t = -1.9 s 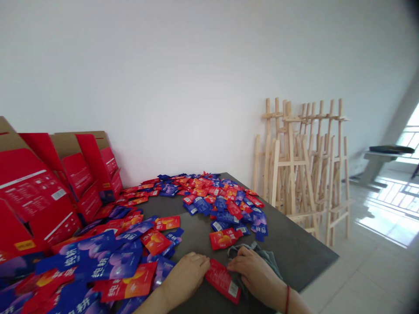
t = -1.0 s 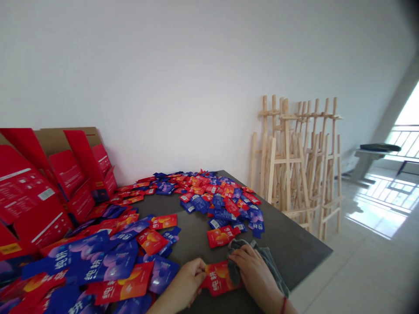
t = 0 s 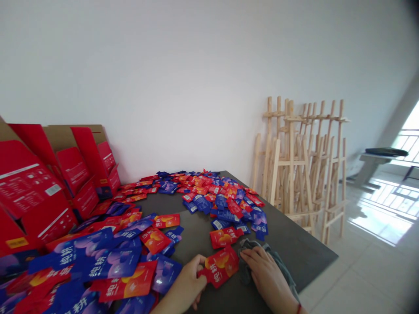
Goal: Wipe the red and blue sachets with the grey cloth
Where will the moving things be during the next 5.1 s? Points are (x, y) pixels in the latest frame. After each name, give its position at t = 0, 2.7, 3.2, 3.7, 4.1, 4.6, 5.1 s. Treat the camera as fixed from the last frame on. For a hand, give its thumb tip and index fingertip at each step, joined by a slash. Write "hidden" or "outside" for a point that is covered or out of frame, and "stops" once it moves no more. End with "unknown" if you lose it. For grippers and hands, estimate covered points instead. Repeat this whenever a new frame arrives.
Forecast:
red sachet: (221, 266) (212, 276) hidden hidden hidden hidden hidden
red sachet: (223, 236) (223, 236) (223, 236) (223, 236) (224, 244) (222, 253) (218, 258)
left hand: (207, 277)/(212, 269) (201, 281)/(205, 275) unknown
right hand: (255, 271)/(239, 257) (231, 269)/(222, 266) (239, 265)/(227, 258) (239, 266)/(229, 260) (241, 266)/(228, 260) (243, 265)/(228, 258) (253, 259)/(238, 243)

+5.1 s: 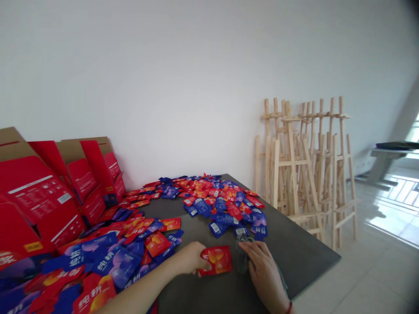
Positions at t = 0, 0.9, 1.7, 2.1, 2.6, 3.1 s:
grey cloth: (262, 262) (259, 268) (245, 272) (259, 268) (253, 271) (255, 267)
red sachet: (216, 260) (214, 267) (212, 269) (212, 270) (205, 271) (211, 271)
left hand: (210, 268)/(207, 269) (204, 276)/(215, 263) (198, 286)/(208, 261) (204, 284)/(208, 262) (197, 277)/(201, 273) (197, 271)/(201, 274)
right hand: (251, 260)/(235, 245) (232, 272)/(217, 265) (211, 268)/(202, 261) (231, 261)/(219, 258) (219, 272)/(209, 265) (224, 278)/(213, 273)

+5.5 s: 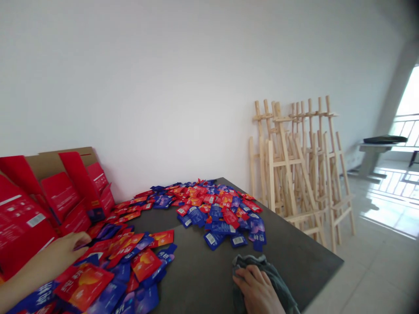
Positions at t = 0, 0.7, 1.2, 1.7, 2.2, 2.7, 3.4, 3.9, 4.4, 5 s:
grey cloth: (267, 275) (267, 272) (272, 284) (255, 295) (270, 288) (244, 294) (270, 288) (260, 294) (269, 281) (262, 274)
blue sachet: (197, 216) (199, 219) (199, 283) (197, 302) (212, 297) (193, 291) (213, 299) (209, 298) (212, 292) (210, 285)
left hand: (92, 244)/(91, 246) (196, 224)/(199, 224) (189, 272)/(186, 270) (185, 301)/(189, 298) (183, 300)/(191, 296) (183, 302)/(193, 286) (185, 301)/(193, 281) (183, 301)/(192, 282) (186, 297)/(195, 291) outside
right hand: (248, 290)/(232, 280) (253, 293)/(233, 278) (251, 291)/(232, 279) (214, 312)/(204, 307) (242, 291)/(227, 283) (196, 303)/(194, 302) (246, 295)/(232, 285) outside/(218, 309) (252, 281)/(234, 266) (241, 276)/(223, 261)

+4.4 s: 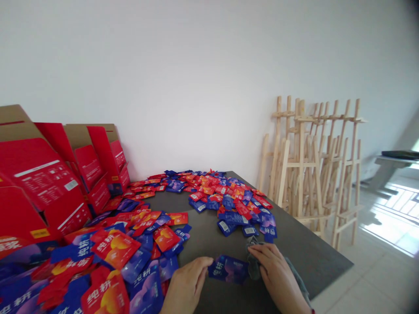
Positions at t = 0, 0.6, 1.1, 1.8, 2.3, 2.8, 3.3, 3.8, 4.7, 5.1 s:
grey cloth: (282, 269) (276, 262) (264, 273) (273, 275) (280, 269) (275, 272) (278, 263) (279, 262) stops
blue sachet: (228, 270) (224, 264) (220, 286) (224, 284) (232, 282) (229, 284) (210, 270) (149, 236) stops
blue sachet: (227, 226) (227, 226) (227, 226) (227, 226) (227, 226) (227, 226) (227, 226) (227, 226) (218, 253) (215, 272)
left hand: (205, 270)/(214, 266) (223, 299)/(219, 303) (206, 287)/(215, 296) (214, 287)/(217, 297) (211, 289)/(217, 297) (203, 291)/(216, 295) (189, 252)/(193, 255) (123, 215)/(126, 214) (214, 268)/(215, 237) (211, 252)/(224, 248)
right hand: (264, 266)/(247, 251) (254, 261)/(237, 246) (224, 277)/(217, 269) (235, 286)/(226, 280) (261, 277)/(243, 264) (248, 291)/(238, 285) (253, 261)/(240, 252) stops

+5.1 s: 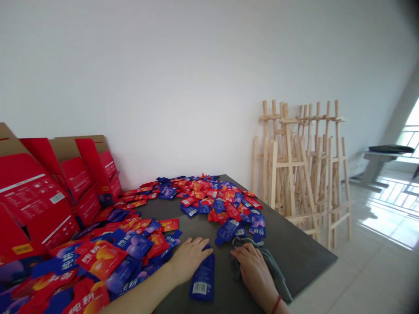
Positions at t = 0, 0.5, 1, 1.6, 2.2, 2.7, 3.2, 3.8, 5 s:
grey cloth: (268, 264) (268, 263) (269, 263) (268, 266) (260, 267) (254, 275) (280, 266) (263, 263) (264, 262)
blue sachet: (204, 277) (203, 275) (224, 264) (219, 279) (215, 281) (210, 278) (222, 275) (217, 276) (214, 270)
left hand: (200, 257)/(214, 252) (197, 265)/(209, 261) (207, 256)/(209, 259) (202, 288)/(203, 268) (198, 286)/(204, 272) (199, 281)/(203, 269) (200, 282)/(208, 270) (201, 279)/(203, 280) (188, 282)/(200, 279)
right hand: (242, 262)/(229, 253) (242, 262)/(228, 253) (244, 262)/(230, 256) (243, 264)/(228, 246) (235, 275)/(222, 267) (221, 302)/(216, 297) (259, 268)/(244, 260) (238, 262)/(225, 258) (235, 256)/(222, 252)

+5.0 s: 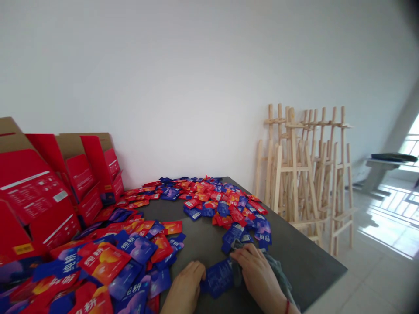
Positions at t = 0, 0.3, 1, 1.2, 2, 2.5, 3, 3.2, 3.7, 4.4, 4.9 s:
grey cloth: (272, 270) (259, 274) (255, 275) (265, 271) (269, 266) (268, 264) (269, 269) (257, 275) (272, 269) (267, 269) (252, 280)
blue sachet: (219, 277) (210, 281) (209, 284) (217, 277) (117, 241) stops
blue sachet: (233, 236) (233, 236) (233, 236) (233, 236) (233, 236) (234, 233) (218, 279) (210, 288) (221, 277) (220, 279) (204, 283)
left hand: (193, 288)/(205, 285) (193, 283)/(202, 287) (193, 290)/(204, 285) (197, 287)/(207, 286) (97, 232)/(98, 234) (230, 246)/(230, 241) (209, 281)/(204, 282) (212, 284)/(208, 283) (206, 286)/(209, 271) (204, 289)/(206, 274) (202, 289)/(204, 275)
right hand: (241, 263)/(228, 258) (220, 291)/(214, 286) (213, 279)/(207, 282) (236, 265)/(222, 263) (245, 264)/(231, 258) (250, 268)/(234, 257) (252, 267)/(234, 253) (224, 287)/(211, 281) (247, 266)/(233, 260) (237, 263)/(228, 263) (207, 295)/(204, 288)

